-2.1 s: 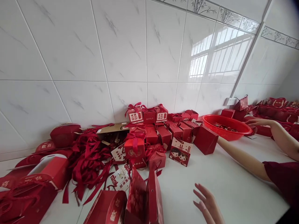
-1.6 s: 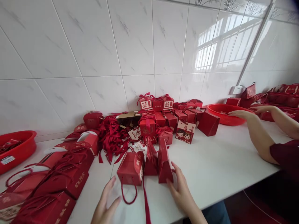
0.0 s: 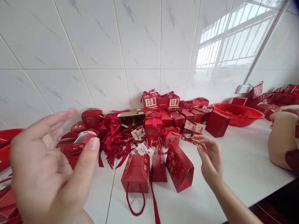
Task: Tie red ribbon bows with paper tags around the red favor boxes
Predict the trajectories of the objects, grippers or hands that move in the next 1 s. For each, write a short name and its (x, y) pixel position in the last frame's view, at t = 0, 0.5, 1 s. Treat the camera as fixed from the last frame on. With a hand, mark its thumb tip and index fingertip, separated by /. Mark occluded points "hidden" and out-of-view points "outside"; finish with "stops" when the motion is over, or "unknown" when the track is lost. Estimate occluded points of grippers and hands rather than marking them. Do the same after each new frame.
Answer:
small red favor box with ribbon bow: (171, 138) (169, 136) (158, 97)
right hand: (196, 148)/(196, 144) (164, 141)/(168, 130) (154, 100)/(162, 90)

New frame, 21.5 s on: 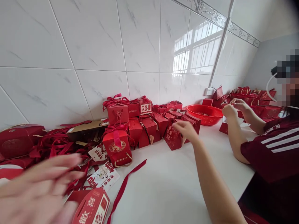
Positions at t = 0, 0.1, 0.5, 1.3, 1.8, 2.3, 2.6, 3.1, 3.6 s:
right hand: (173, 126)/(174, 127) (191, 120)/(188, 120) (193, 137)/(195, 133) (190, 137)/(189, 135) (189, 137)/(188, 135) (185, 143)/(187, 134) (183, 144)/(188, 134) (182, 143)/(190, 132) (182, 144)/(191, 133)

